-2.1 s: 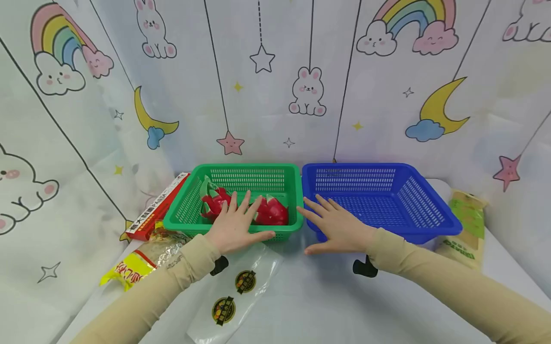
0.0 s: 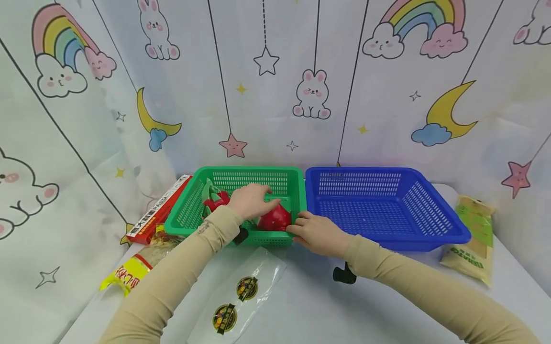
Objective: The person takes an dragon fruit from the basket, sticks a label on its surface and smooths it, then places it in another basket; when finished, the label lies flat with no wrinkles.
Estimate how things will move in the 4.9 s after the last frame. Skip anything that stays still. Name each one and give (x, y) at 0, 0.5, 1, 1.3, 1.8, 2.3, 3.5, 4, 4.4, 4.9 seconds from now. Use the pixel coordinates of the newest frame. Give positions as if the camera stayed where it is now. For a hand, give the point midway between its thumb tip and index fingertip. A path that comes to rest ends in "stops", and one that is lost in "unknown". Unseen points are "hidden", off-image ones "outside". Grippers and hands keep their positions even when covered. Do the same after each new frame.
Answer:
red dragon fruit: (273, 219) (273, 219) (273, 219) (273, 219) (273, 219) (277, 217) (278, 217) (275, 212) stops
left hand: (277, 199) (278, 195) (277, 193) (281, 198) (282, 209) (281, 219) (276, 221) (272, 214) (271, 207) (274, 207)

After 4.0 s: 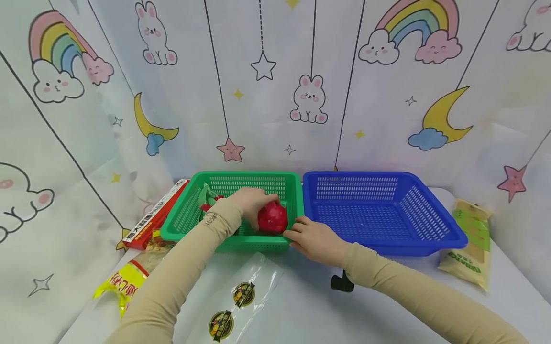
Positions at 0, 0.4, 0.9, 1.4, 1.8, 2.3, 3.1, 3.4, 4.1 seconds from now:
red dragon fruit: (271, 217) (269, 211) (270, 212) (276, 217) (281, 233) (293, 258) (310, 302) (316, 316) (322, 320)
left hand: (269, 218) (268, 212) (270, 212) (274, 218) (281, 234) (294, 261) (310, 305) (315, 316) (320, 319)
right hand: (288, 243) (289, 243) (294, 241) (300, 221) (304, 228) (307, 256) (318, 300) (323, 313) (333, 318)

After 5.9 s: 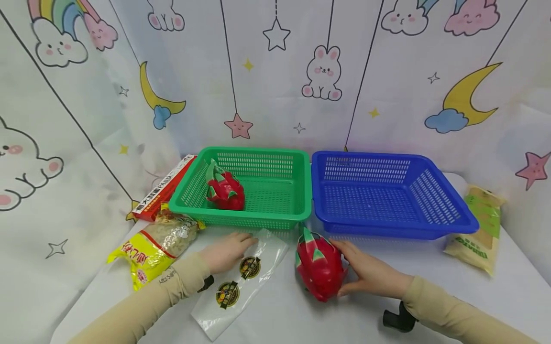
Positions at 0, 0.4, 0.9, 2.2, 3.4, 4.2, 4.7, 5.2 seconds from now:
white label backing sheet: (239, 282) (239, 282) (239, 282) (277, 277) (283, 265) (273, 267) (256, 279) (249, 279)
round black and gold label: (250, 268) (250, 268) (249, 267) (283, 262) (289, 247) (299, 247) (306, 243) (312, 243)
left hand: (253, 251) (242, 255) (239, 261) (276, 254) (280, 237) (267, 243) (253, 258) (240, 254)
right hand: (334, 267) (335, 267) (335, 267) (300, 263) (294, 240) (310, 249) (319, 246) (328, 244)

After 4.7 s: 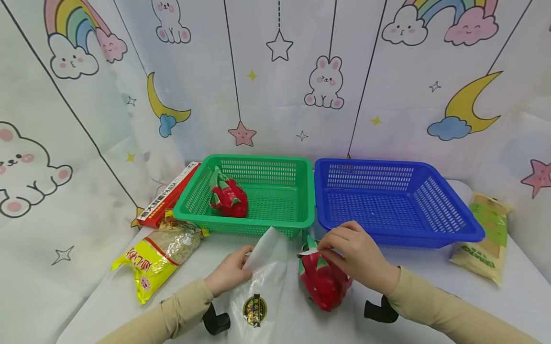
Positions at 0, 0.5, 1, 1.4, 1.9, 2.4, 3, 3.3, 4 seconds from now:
white label backing sheet: (260, 287) (252, 288) (247, 285) (247, 268) stops
round black and gold label: (309, 251) (316, 251) (322, 250) (331, 253) (342, 258) (340, 279) (335, 292) stops
left hand: (256, 266) (244, 262) (237, 253) (241, 250) (234, 265) (285, 259) (332, 276) stops
right hand: (323, 254) (332, 252) (339, 253) (349, 255) (361, 260) (353, 274) (345, 289) (342, 288) (330, 272)

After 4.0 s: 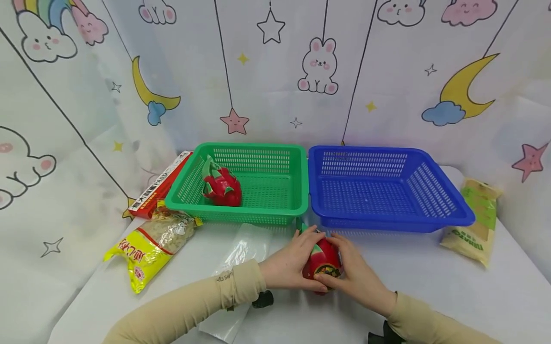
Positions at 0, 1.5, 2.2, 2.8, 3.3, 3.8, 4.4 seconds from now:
right hand: (323, 258) (330, 256) (327, 262) (331, 250) (322, 259) (327, 252) (325, 262)

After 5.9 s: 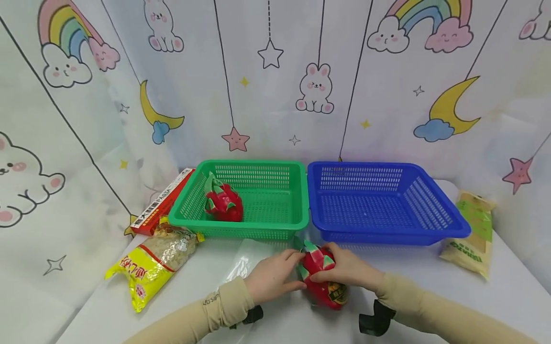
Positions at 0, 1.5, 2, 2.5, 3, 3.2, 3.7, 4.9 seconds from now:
red dragon fruit: (322, 276) (365, 212) (349, 194) (337, 193) (338, 200) (338, 202) stops
round black and gold label: (337, 292) (387, 233) (365, 209) (348, 202) (347, 202) (347, 203) (346, 205) (346, 212)
left hand: (306, 271) (327, 235) (329, 230) stops
right hand: (319, 265) (366, 202) (351, 185) (336, 187) (335, 190) (334, 193) (336, 194) (337, 203)

